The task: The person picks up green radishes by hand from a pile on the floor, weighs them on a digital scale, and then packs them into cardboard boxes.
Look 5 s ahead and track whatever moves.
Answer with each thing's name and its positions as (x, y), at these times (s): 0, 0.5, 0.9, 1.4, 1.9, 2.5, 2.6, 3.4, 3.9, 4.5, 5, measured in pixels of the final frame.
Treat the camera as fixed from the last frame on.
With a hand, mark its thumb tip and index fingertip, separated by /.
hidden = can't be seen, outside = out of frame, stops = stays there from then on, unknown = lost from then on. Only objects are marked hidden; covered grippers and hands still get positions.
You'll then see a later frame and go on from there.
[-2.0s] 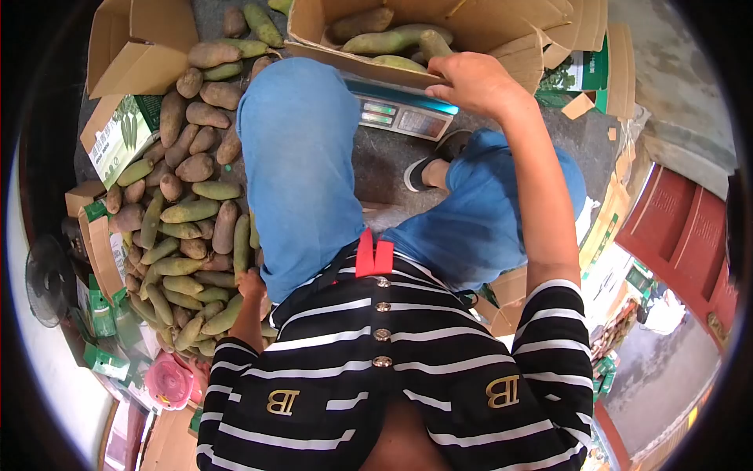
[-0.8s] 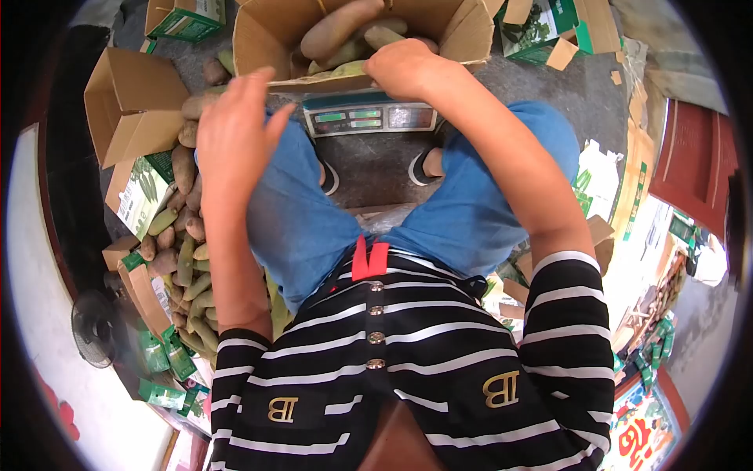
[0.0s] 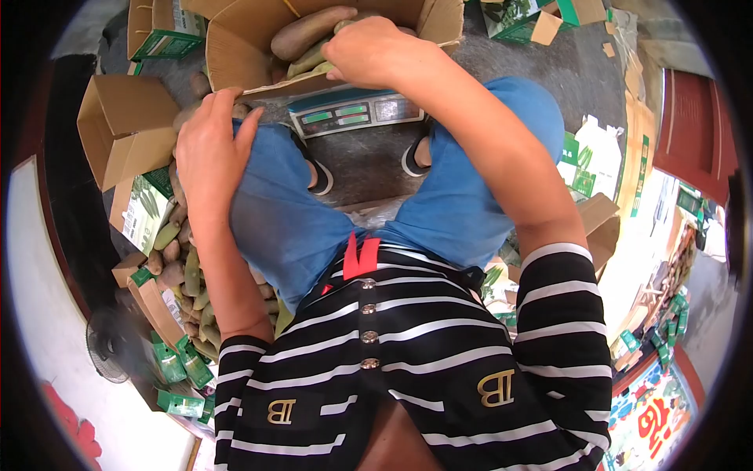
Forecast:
green printed cardboard box: (329, 42) (329, 34) (331, 15) (321, 14) (318, 12) (414, 13) (440, 30) (580, 204) (576, 211) stops
green printed cardboard box with yellow handles: (535, 16) (535, 16) (535, 16) (535, 16) (535, 16) (535, 16) (535, 16) (535, 16) outside (555, 61) (543, 89)
left hand: (253, 110)/(237, 91) (253, 103)/(243, 83) (268, 89)/(257, 71) (311, 80)/(308, 58) (320, 86)/(316, 73) (380, 59)/(380, 50) (411, 62)/(412, 57) (458, 69)/(466, 54) (364, 78)/(366, 56) (358, 86)/(353, 65) (353, 87)/(347, 70)
right hand: (333, 78)/(349, 61) (334, 73)/(328, 60) (315, 63)/(305, 57) (322, 55)/(320, 46) outside outside (556, 30)/(563, 34) (606, 245)/(604, 259) (566, 9)/(566, 2) (575, 125)/(574, 119) (537, 79)/(542, 79)

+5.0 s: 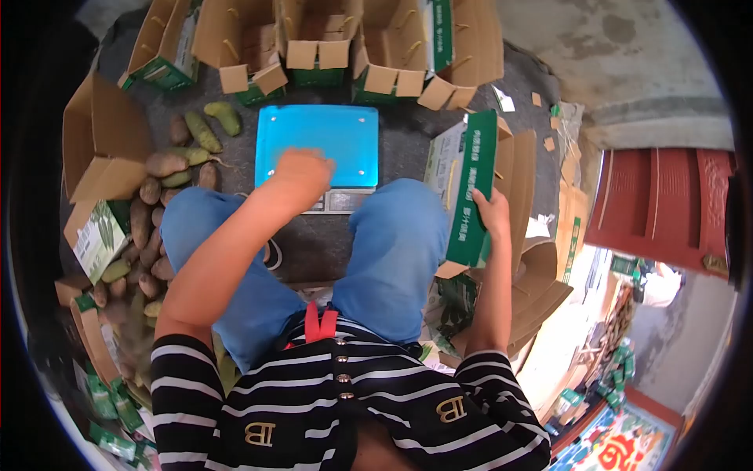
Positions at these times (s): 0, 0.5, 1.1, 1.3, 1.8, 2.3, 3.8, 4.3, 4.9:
green printed cardboard box with yellow handles: (480, 191) (408, 123) (275, 109) (278, 113) (251, 129) (255, 133) (276, 124) (267, 145) (263, 135)
green radish: hidden hidden hidden hidden (215, 310) (226, 298) hidden hidden hidden
left hand: (323, 189)/(321, 172) (333, 195)/(340, 185) (322, 215)/(327, 196) (339, 258)/(338, 240) (204, 293)/(195, 290) (235, 309)/(220, 304) (178, 157)/(163, 132) (218, 356)/(207, 350) (219, 354)/(203, 347)
right hand: (475, 188)/(479, 187) (494, 204)/(488, 187) (322, 154)/(318, 144) (309, 158)/(322, 145) (303, 171)/(287, 160) (295, 169)/(293, 156) (298, 173)/(298, 164) (297, 166)/(300, 153) (298, 160)/(300, 150)

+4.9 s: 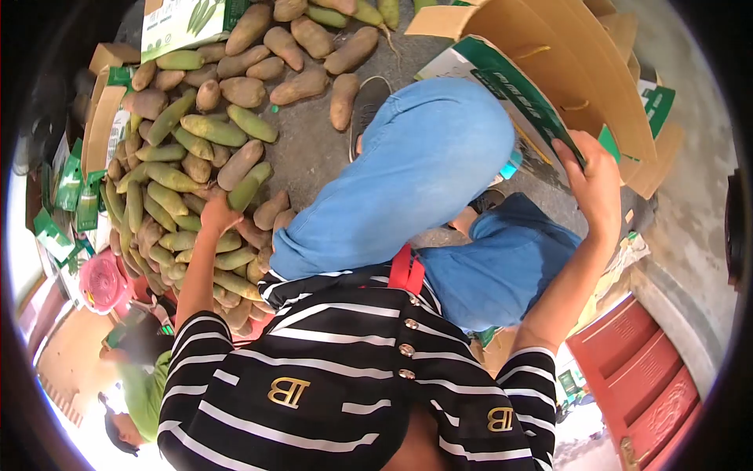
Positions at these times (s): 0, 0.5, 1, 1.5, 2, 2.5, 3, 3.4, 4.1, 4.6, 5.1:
green printed cardboard box with yellow handles: (541, 88) (572, 113) (557, 110) (533, 100) (532, 95) (535, 93) (535, 88) stops
green radish: (214, 224) (649, 70) hidden hidden hidden hidden hidden hidden hidden hidden hidden
short brown radish: (284, 221) (284, 221) (284, 221) (284, 221) (295, 177) (287, 178) stops
brown radish: (271, 210) (271, 210) (271, 210) (271, 210) (270, 209) (270, 208) (260, 129) (282, 156) stops
pinkish-brown radish: hidden hidden hidden hidden hidden hidden hidden (269, 258) (268, 154) (313, 126) (313, 126)
tan-brown radish: hidden hidden hidden hidden hidden hidden (285, 241) (285, 241) (285, 241) (302, 234) (273, 141)
left hand: (240, 215)/(225, 195) (607, 73)/(635, 20) (327, 81)/(315, 54) (282, 255)/(267, 242) (300, 195)/(282, 179) (279, 222)/(266, 203) (268, 145)/(249, 131) (283, 264)/(267, 246) (252, 152)/(234, 139) (305, 243)/(296, 228) (255, 147)/(237, 133)
right hand: (561, 146)/(562, 137) (559, 150)/(559, 138) (554, 153)/(559, 143) (560, 142)/(566, 141) (562, 140)/(568, 140) (562, 140)/(570, 140) (564, 138)/(569, 132) stops

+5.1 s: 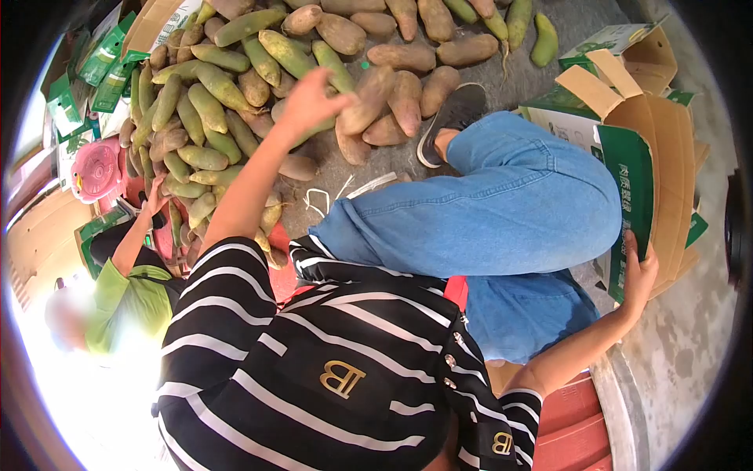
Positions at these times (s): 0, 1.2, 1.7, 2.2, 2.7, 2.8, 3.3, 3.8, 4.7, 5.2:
green printed cardboard box with yellow handles: (627, 179) (625, 175) (627, 184) (633, 183) (633, 187) (630, 184) (625, 181) (625, 181) (644, 182) (623, 181)
tan-brown radish: (367, 99) (368, 67) stops
large green radish: hidden (333, 49) (417, 63) stops
yellow-green radish: hidden (232, 82) (233, 79) (480, 7) (628, 92) hidden hidden hidden hidden hidden
pale green radish: hidden hidden hidden hidden hidden hidden (203, 158) (217, 131) (683, 180) hidden
left hand: (349, 97)/(331, 73) (331, 66)/(330, 64) (264, 79)/(268, 73) outside (595, 87)/(590, 62) (487, 98)/(486, 70) (219, 163)/(219, 151) (229, 159)/(223, 138) (658, 124)/(666, 77) (293, 154)/(295, 145)

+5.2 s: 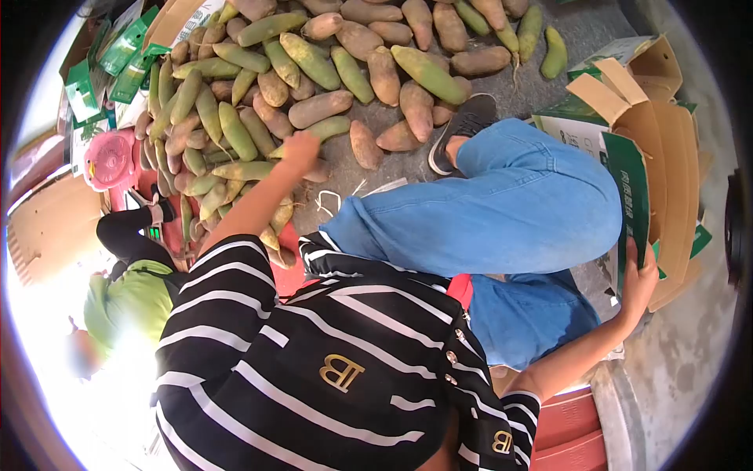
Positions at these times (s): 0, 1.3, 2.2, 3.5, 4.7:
green printed cardboard box with yellow handles: (627, 188) (648, 200) (637, 184) (642, 201) (647, 187)
green radish: (237, 131) (353, 109) hidden hidden hidden
long slender green radish: (320, 132) (320, 132) (320, 132) (365, 122) (636, 199)
left hand: (308, 155)/(311, 146) (335, 122)/(328, 95) (330, 123)/(328, 109) (359, 148)/(348, 142) (400, 75)/(415, 44)

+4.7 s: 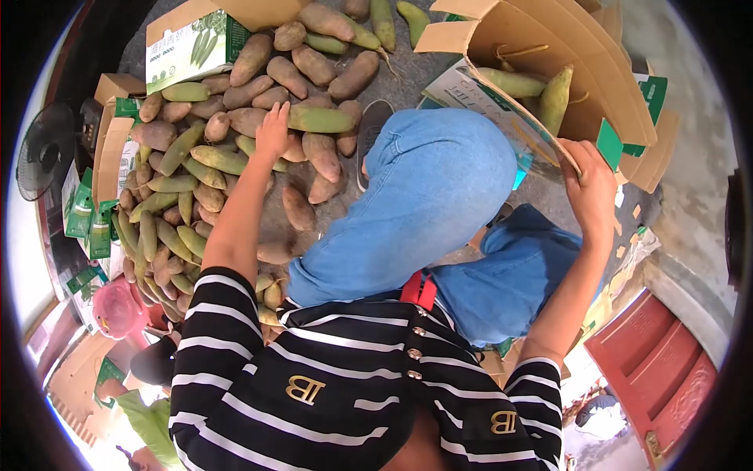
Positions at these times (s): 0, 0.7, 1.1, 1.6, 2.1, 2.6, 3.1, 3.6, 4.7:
green printed cardboard box with yellow handles: (541, 85) (547, 110) (554, 129) (559, 137) (580, 147) (569, 143) (573, 151) (575, 152) (578, 163)
large green radish: (318, 119) (336, 128) (325, 58) (533, 18) (561, 99) stops
left hand: (291, 135)/(287, 102) (327, 145)/(318, 156) (298, 98)/(297, 91) (556, 57)/outside (631, 106)/(621, 59) (573, 56)/(568, 21) (581, 68)/(574, 34) (578, 67)/(575, 35) unknown
right hand: (565, 160)/(561, 141) (567, 167)/(563, 149) (568, 169)/(568, 149) (568, 175)/(569, 154) (570, 177)/(571, 156) (571, 175)/(575, 160) (565, 176)/(580, 157) (570, 178)/(583, 161) (585, 163)/(592, 164)

